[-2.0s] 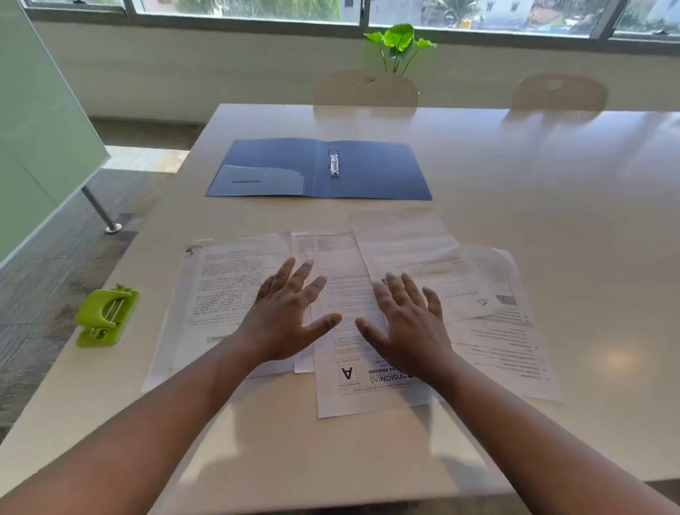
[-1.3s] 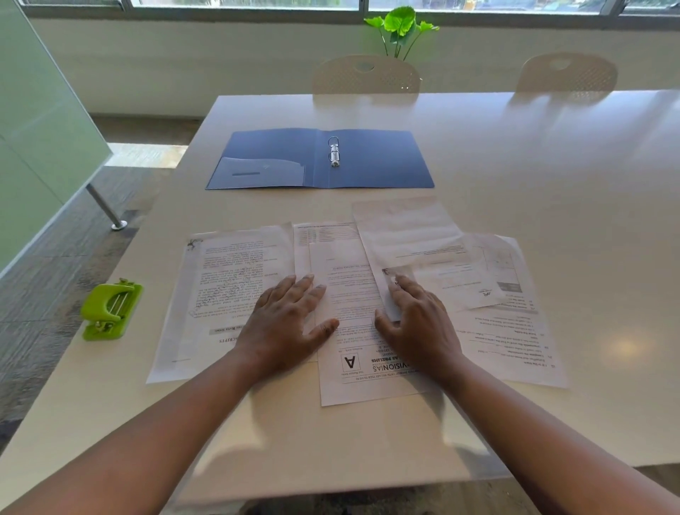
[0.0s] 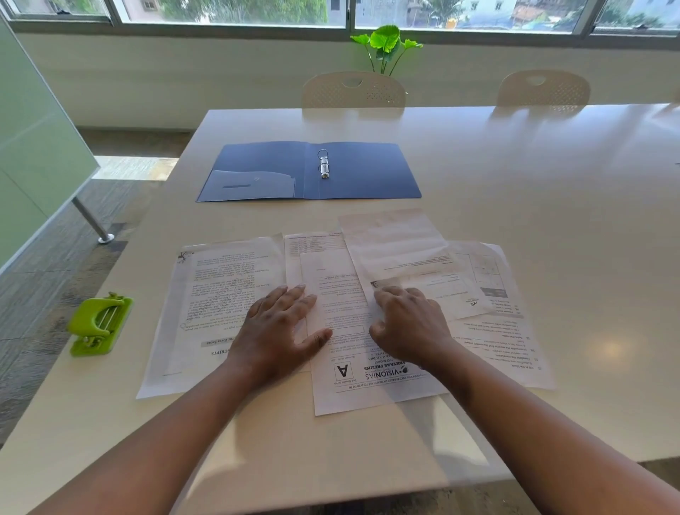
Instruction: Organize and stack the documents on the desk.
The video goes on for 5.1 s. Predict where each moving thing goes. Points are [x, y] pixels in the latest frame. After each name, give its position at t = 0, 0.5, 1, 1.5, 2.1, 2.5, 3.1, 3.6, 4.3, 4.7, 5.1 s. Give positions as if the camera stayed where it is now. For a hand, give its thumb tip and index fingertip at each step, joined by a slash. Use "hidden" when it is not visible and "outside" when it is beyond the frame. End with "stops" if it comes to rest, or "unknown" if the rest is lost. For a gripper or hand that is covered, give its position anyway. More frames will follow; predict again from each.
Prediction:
white sheet with QR code: [409, 263] [409, 263] [407, 266] [409, 236] [374, 265] [358, 240] [374, 217] [399, 283] [391, 314] [392, 313] [414, 285]
VisionIAS exam sheet marked A: [357, 324] [357, 324] [357, 324] [357, 324] [357, 324] [357, 324] [357, 324] [357, 324] [357, 324] [332, 328] [320, 302]
left hand: [328, 327]/[311, 289] [328, 328]/[311, 290] [328, 328]/[310, 290] [325, 325]/[303, 280] [376, 211]/[376, 173] [341, 180]/[329, 197] [309, 207]/[317, 210] [313, 288]/[313, 288] [304, 296]/[306, 300] [321, 299]/[319, 303] [282, 251]/[292, 248]
right hand: [375, 320]/[379, 297] [430, 297]/[474, 278] [446, 296]/[469, 275] [475, 249]/[470, 247] [447, 218]/[443, 217] [462, 194]/[508, 154] [425, 233]/[417, 230] [440, 268]/[435, 272] [432, 293]/[428, 300] [433, 294]/[430, 301] [454, 277]/[447, 275]

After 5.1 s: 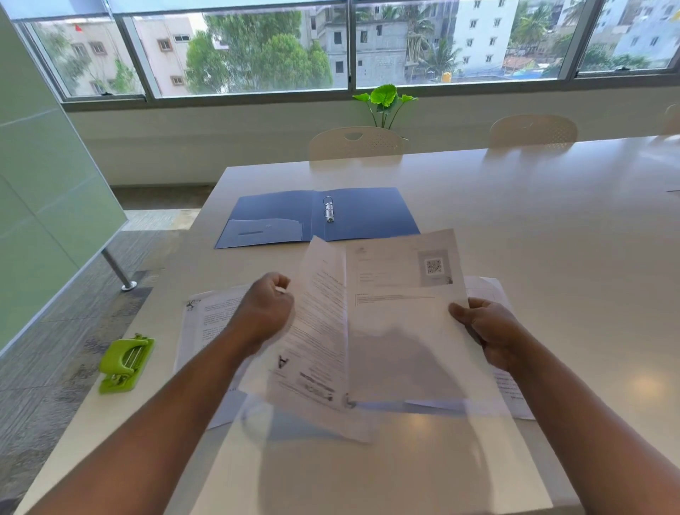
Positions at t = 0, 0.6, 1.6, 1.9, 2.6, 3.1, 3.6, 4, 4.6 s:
white sheet with QR code: [409, 316] [385, 308] [376, 299] [383, 289] [392, 280] [422, 266] [424, 276] [424, 289] [420, 213]
VisionIAS exam sheet marked A: [322, 334] [300, 341] [282, 314] [284, 266] [283, 234] [256, 215] [303, 263] [332, 279] [326, 262]
left hand: [288, 290]/[297, 287] [294, 274]/[308, 266] [301, 242]/[314, 216] [270, 268]/[222, 254] [270, 249]/[270, 235] [233, 210]/[232, 194] [270, 244]/[278, 240] [290, 265]/[296, 263] [290, 248]/[279, 237]
right hand: [451, 308]/[444, 307] [434, 296]/[427, 295] [402, 262]/[397, 260] [418, 251]/[415, 254] [436, 258]/[431, 251] [463, 250]/[457, 249] [437, 253]/[426, 248] [413, 260]/[398, 254] [399, 248]/[391, 236]

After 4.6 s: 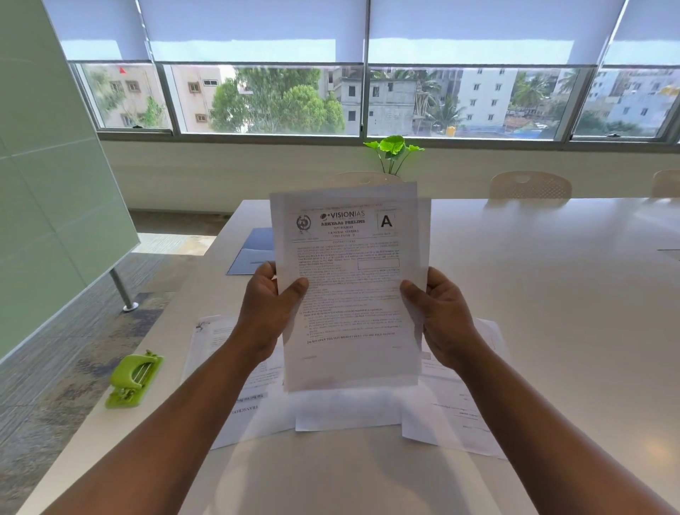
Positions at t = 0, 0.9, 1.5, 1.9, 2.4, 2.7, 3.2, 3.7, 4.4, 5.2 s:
VisionIAS exam sheet marked A: [348, 289] [349, 306] [343, 301] [342, 313] [343, 304] [344, 342] [349, 364] [345, 359] [334, 326] [336, 314]
worksheet with leaf pictures: [448, 391] [448, 391] [448, 391] [448, 391] [448, 391] [448, 391] [486, 360] [497, 354] [483, 323] [431, 305]
left hand: [305, 279]/[295, 267] [295, 278]/[292, 272] [301, 290]/[302, 283] [315, 306]/[309, 291] [319, 303]/[315, 294] [318, 331]/[317, 326] [318, 353]/[323, 350] [318, 351]/[321, 349] [323, 310]/[331, 306] [362, 299]/[360, 299]
right hand: [403, 284]/[396, 273] [390, 291]/[386, 281] [383, 307]/[377, 298] [377, 314]/[372, 305] [376, 320]/[371, 306] [416, 349]/[413, 328] [474, 387]/[512, 360] [513, 364]/[501, 354] [470, 296]/[451, 301] [378, 293]/[368, 285]

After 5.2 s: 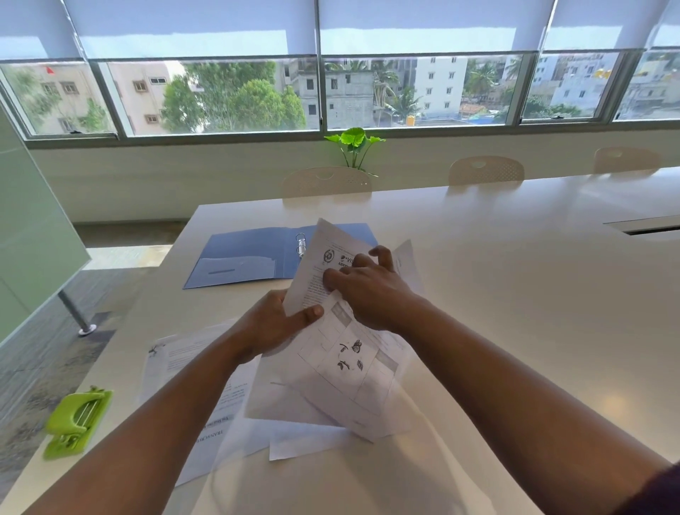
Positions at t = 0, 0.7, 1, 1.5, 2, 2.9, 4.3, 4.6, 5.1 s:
VisionIAS exam sheet marked A: [297, 324] [278, 264] [262, 265] hidden hidden hidden hidden hidden hidden
worksheet with leaf pictures: [356, 345] [321, 305] [314, 297] [302, 305] [304, 316] [294, 326] [319, 314] [353, 339] [350, 349]
left hand: [324, 305]/[323, 304] [283, 291]/[287, 288] [277, 291]/[279, 280] [293, 294]/[289, 280] [289, 283]/[281, 274] [284, 297]/[287, 288] [302, 328]/[304, 315] [305, 405]/[297, 359] [297, 462]/[305, 371]
right hand: [341, 296]/[330, 288] [362, 273]/[421, 232] [368, 293]/[369, 292] [368, 288]/[372, 280] [357, 302]/[359, 291] [349, 317]/[345, 307] [365, 305]/[358, 306] [392, 330]/[385, 332] [394, 346]/[391, 351]

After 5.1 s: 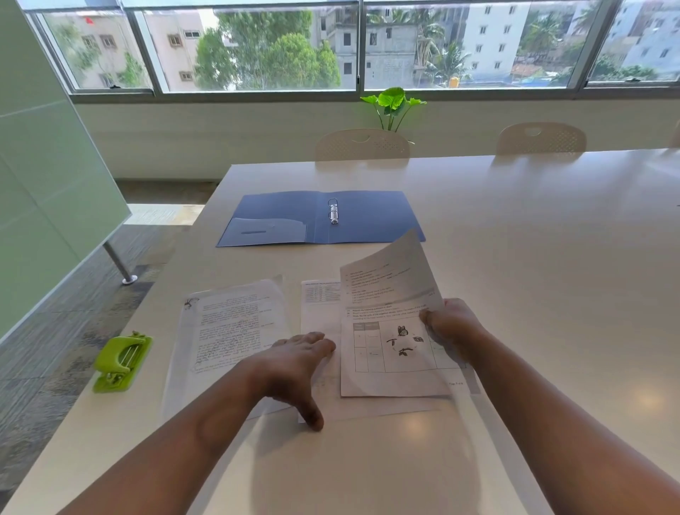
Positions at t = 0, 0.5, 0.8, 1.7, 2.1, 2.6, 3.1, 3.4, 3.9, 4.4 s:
worksheet with leaf pictures: [391, 321] [389, 322] [388, 322] [403, 300] [400, 340] [414, 288] [443, 268] [432, 268] hidden hidden
mostly blank sheet with printed table: [324, 324] [324, 324] [324, 324] [318, 280] [357, 265] [369, 274] [360, 291] [356, 291] [369, 293] [377, 264]
left hand: [324, 424]/[334, 338] [342, 328]/[311, 304] [322, 292]/[308, 301] [309, 243]/[311, 248] [394, 287]/[390, 288] [361, 242]/[366, 243] [312, 251]/[315, 247] [305, 266]/[305, 261] [320, 281]/[319, 269] [320, 247]/[318, 242]
right hand: [427, 321]/[423, 325] [422, 315]/[420, 326] [425, 318]/[421, 327] [431, 302]/[425, 305] [394, 293]/[389, 292] [413, 294]/[406, 290] [407, 292]/[405, 284] [412, 295]/[400, 287] [429, 269]/[392, 281] [403, 284]/[401, 274]

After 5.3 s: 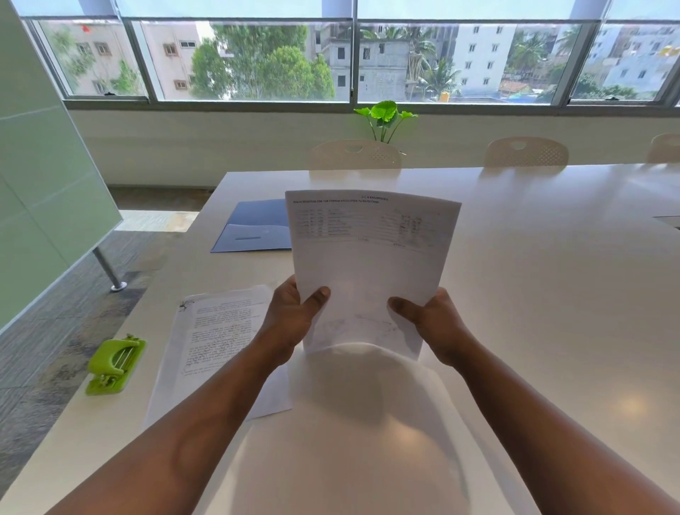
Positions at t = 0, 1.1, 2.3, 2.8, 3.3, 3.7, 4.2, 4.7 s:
mostly blank sheet with printed table: [367, 274] [366, 268] [349, 324] [350, 321] [363, 309] stops
text sheet with small corner drawing: [218, 348] [218, 348] [256, 344] [250, 341] [271, 345] [275, 349] [272, 362] [278, 355]
left hand: [326, 287]/[326, 273] [325, 296]/[326, 284] [270, 336]/[239, 311] [260, 332]/[215, 311] [286, 331]/[250, 320] [294, 336]/[260, 332] [298, 334]/[259, 337] [280, 332]/[245, 321]
right hand: [391, 302]/[389, 292] [386, 304]/[385, 297] [376, 325]/[376, 321] [377, 323]/[379, 321] [389, 317]/[390, 312] stops

